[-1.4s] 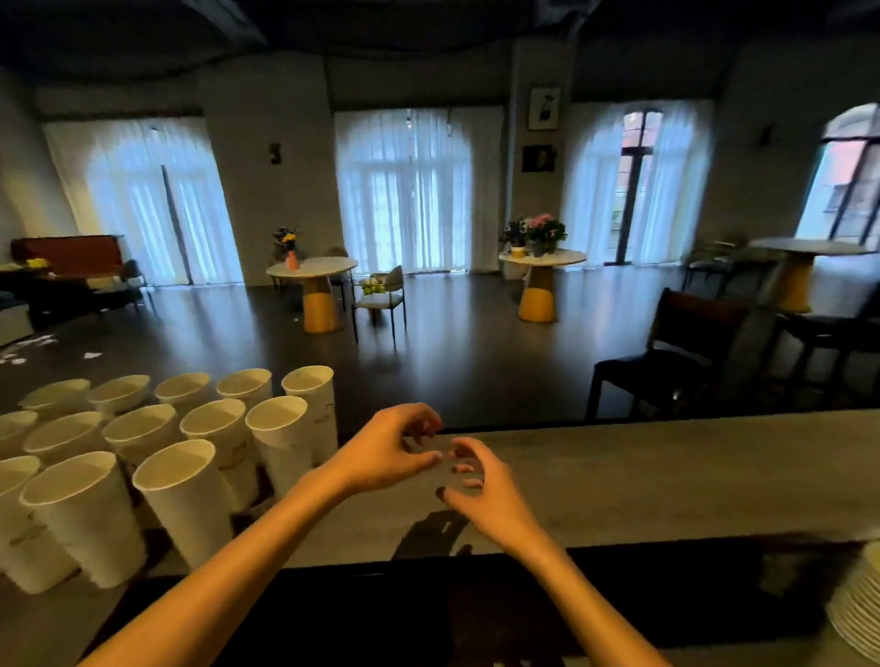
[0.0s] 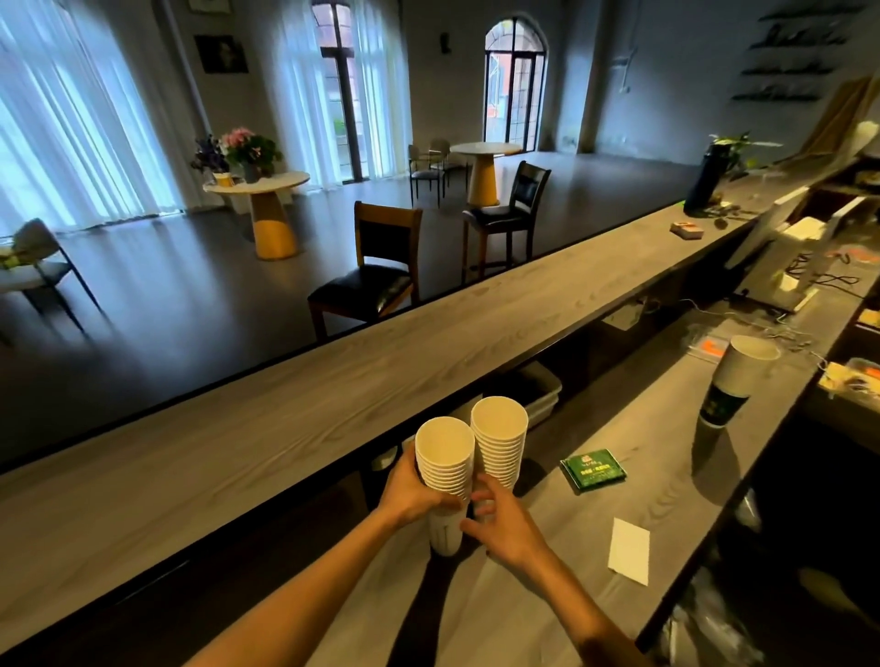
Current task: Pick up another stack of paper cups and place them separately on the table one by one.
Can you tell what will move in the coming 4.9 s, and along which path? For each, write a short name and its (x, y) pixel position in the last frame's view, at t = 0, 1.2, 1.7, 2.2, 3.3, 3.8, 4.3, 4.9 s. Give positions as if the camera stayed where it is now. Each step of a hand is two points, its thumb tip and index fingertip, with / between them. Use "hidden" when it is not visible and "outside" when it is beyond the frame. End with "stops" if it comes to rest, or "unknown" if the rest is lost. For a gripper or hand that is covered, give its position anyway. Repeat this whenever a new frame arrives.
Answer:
stack of white paper cups: (445, 481) outside hidden hidden hidden hidden hidden hidden
left hand: (467, 506)/(430, 441) outside unknown
right hand: (459, 522)/(473, 471) outside outside outside unknown

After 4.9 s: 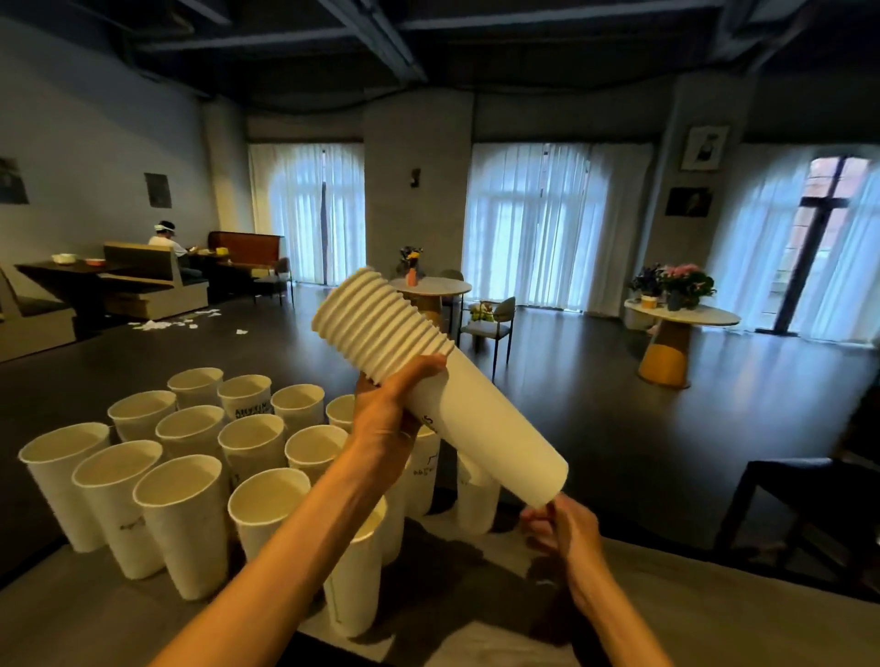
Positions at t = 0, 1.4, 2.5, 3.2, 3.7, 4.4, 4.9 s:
stack of white paper cups: (437, 385) (339, 375) (454, 400) (406, 392) (616, 479) (582, 467) (522, 362)
white paper cup: hidden (461, 521) (470, 502) stops
white paper cup: hidden hidden (494, 547) (442, 583) (435, 593) stops
left hand: (451, 372)/(412, 353) (357, 351)/(332, 343) (516, 449)/(463, 391) (437, 379)/(415, 332) (644, 445)/(609, 411) (633, 449)/(576, 388) (548, 350)/(510, 321)
right hand: (544, 489)/(529, 498) (419, 582)/(471, 512) (468, 621)/(496, 540) outside/(430, 613) (624, 618)/(597, 573) (605, 560)/(560, 541) (533, 562)/(552, 548)

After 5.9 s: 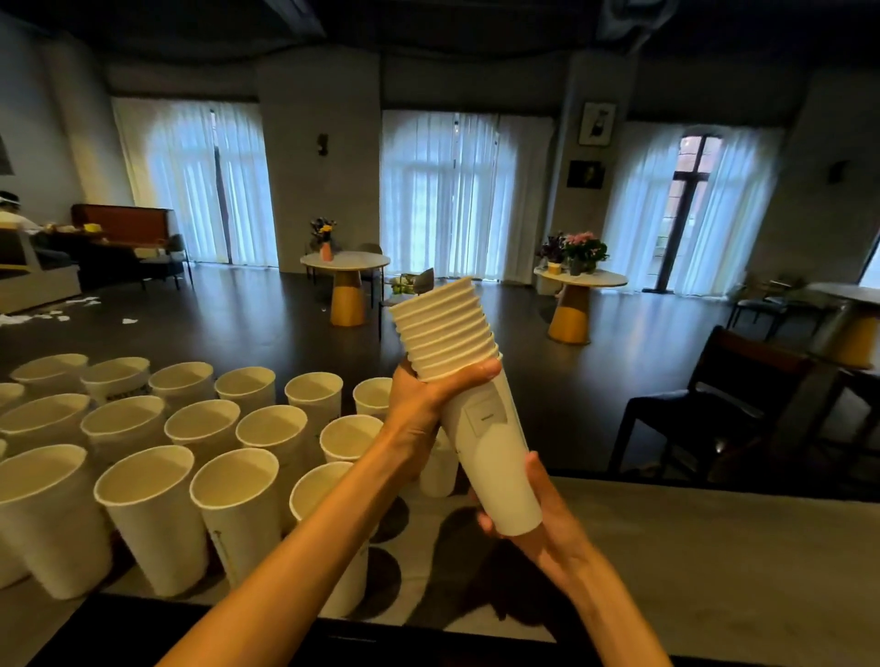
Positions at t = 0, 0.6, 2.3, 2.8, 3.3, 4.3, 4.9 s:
stack of white paper cups: (470, 406) (391, 334) (434, 393) (418, 401) (522, 434) (529, 390) (448, 296)
white paper cup: hidden (454, 486) hidden hidden (444, 451) stops
white paper cup: hidden hidden (451, 546) (430, 554) stops
left hand: (503, 380)/(465, 345) (419, 317)/(375, 282) (481, 394)/(419, 329) (459, 383)/(401, 319) (564, 402)/(511, 347) (566, 384)/(521, 333) (480, 275)/(431, 248)
right hand: (524, 466)/(478, 458) (420, 529)/(455, 478) (417, 589)/(449, 514) (405, 594)/(440, 519) (530, 617)/(531, 524) (517, 464)/(541, 417) (479, 458)/(509, 425)

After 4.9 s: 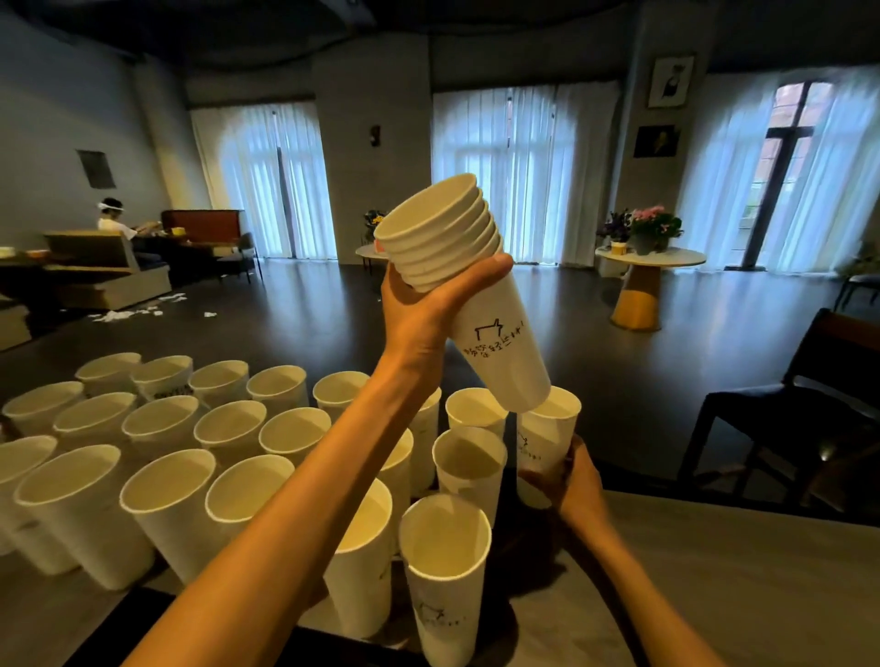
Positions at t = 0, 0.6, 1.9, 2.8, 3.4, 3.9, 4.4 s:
stack of white paper cups: (467, 293) (488, 309) (555, 419) (532, 374) (532, 367) (696, 532) (607, 456)
white paper cup: hidden hidden hidden (571, 511) (555, 468) stops
left hand: (501, 267)/(450, 237) (526, 269)/(467, 236) (619, 383)/(552, 317) (568, 343)/(505, 286) (568, 328)/(519, 282) (801, 525)/(684, 373) (670, 448)/(581, 329)
right hand: (519, 470)/(555, 433) (552, 535)/(565, 500) (555, 650)/(576, 550) (530, 538)/(570, 486) (559, 583)/(582, 501) (657, 604)/(680, 522) (543, 602)/(589, 548)

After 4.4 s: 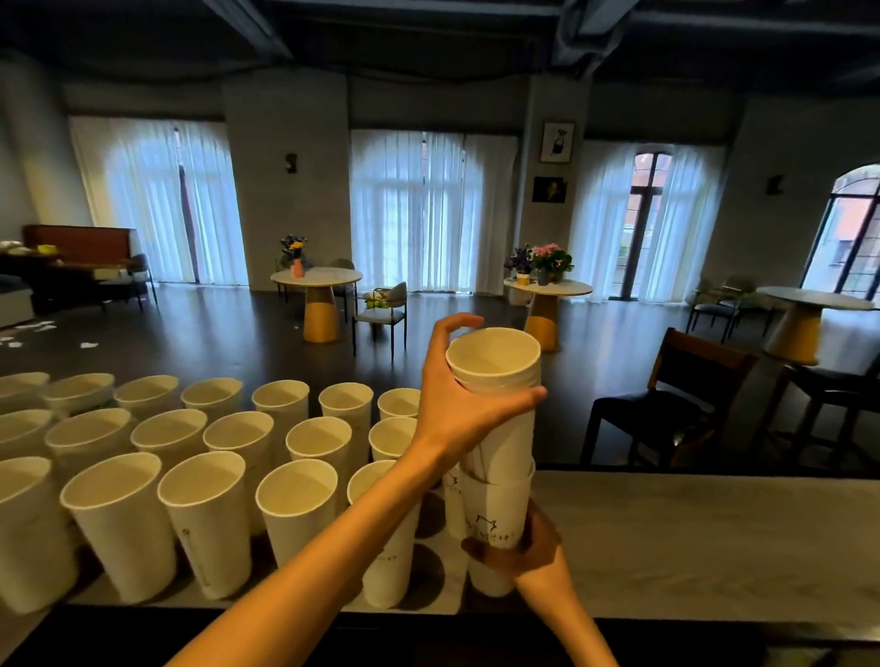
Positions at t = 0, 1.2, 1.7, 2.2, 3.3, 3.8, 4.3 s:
stack of white paper cups: (495, 406) (595, 444) (544, 377) (530, 327) (602, 426) (571, 374) (600, 398)
white paper cup: (495, 529) (470, 527) stops
white paper cup: hidden hidden hidden (515, 436) (506, 419) stops
left hand: (532, 395)/(476, 322) (647, 422)/(589, 349) (577, 357)/(524, 312) (559, 300)/(504, 267) (650, 409)/(619, 355) (593, 303)/(543, 297) (630, 332)/(577, 319)
right hand: (460, 541)/(493, 500) (567, 507)/(595, 458) unknown

